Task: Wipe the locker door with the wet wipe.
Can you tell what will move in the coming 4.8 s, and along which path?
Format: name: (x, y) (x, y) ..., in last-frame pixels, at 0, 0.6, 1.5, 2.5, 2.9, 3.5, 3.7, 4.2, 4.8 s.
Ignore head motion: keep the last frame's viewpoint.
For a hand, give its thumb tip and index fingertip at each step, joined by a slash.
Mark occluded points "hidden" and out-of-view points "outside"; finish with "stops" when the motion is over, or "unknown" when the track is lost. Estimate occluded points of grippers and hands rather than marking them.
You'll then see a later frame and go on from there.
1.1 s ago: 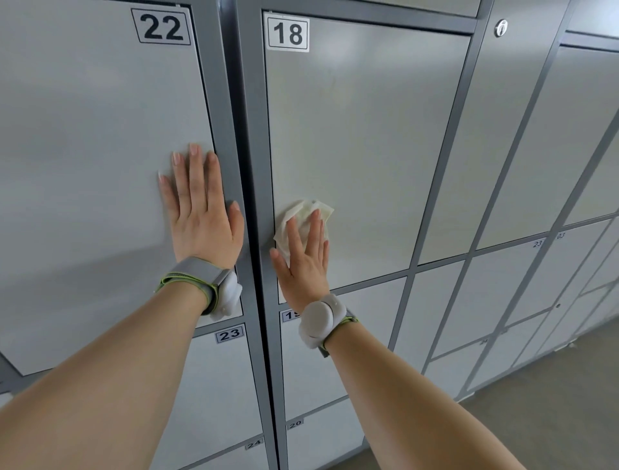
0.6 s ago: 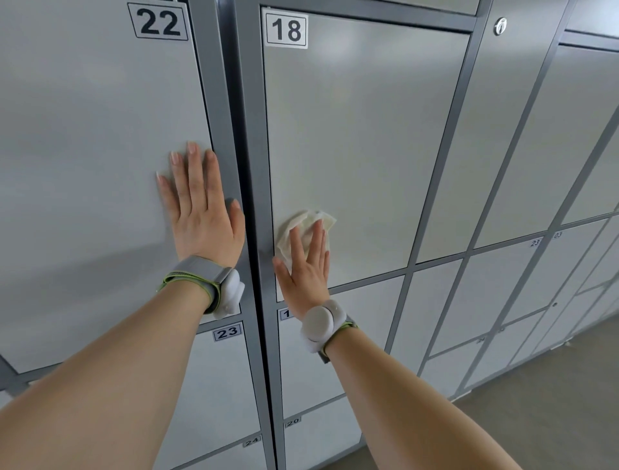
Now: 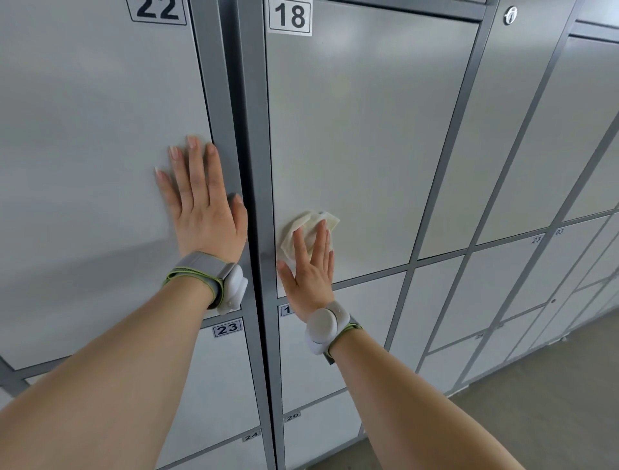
white wet wipe: (309, 234) (325, 238) (355, 237) (394, 231) (415, 197) (410, 222) (402, 243) (382, 245) (368, 250)
left hand: (228, 189)/(201, 142) (227, 189)/(201, 142) (281, 198)/(255, 155) (294, 195)/(271, 156) (303, 194)/(271, 156) (296, 198)/(270, 157) (294, 199)/(271, 157) (292, 210)/(272, 167) (284, 239)/(271, 192)
right hand: (280, 260)/(298, 223) (292, 257)/(314, 224) (330, 256)/(346, 227) (370, 243)/(394, 218) (387, 207)/(411, 187) (385, 235)/(406, 211) (379, 251)/(400, 234) (357, 259)/(377, 235) (345, 266)/(361, 237)

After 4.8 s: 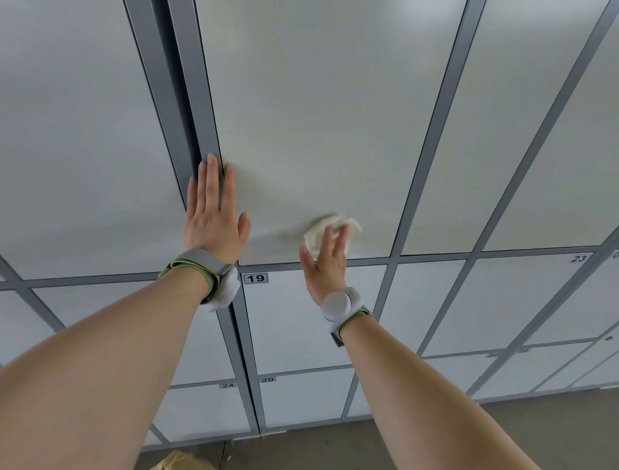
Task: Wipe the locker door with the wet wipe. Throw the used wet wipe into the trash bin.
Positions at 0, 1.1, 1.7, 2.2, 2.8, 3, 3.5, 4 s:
white wet wipe: (331, 235) (280, 240) (256, 254) (238, 255) (226, 297) (183, 359) (148, 447) outside
left hand: (239, 209)/(223, 160) (180, 228)/(160, 177) (166, 234)/(161, 185) (148, 244)/(144, 197) (132, 282)/(128, 239) (114, 332)/(118, 299) (79, 412)/(82, 389) (74, 465)/(76, 445)
right hand: (302, 246)/(328, 219) (244, 251)/(277, 228) (219, 263)/(252, 239) (208, 265)/(229, 241) (211, 305)/(219, 303) (186, 353)/(185, 370) (148, 427)/(150, 451) outside

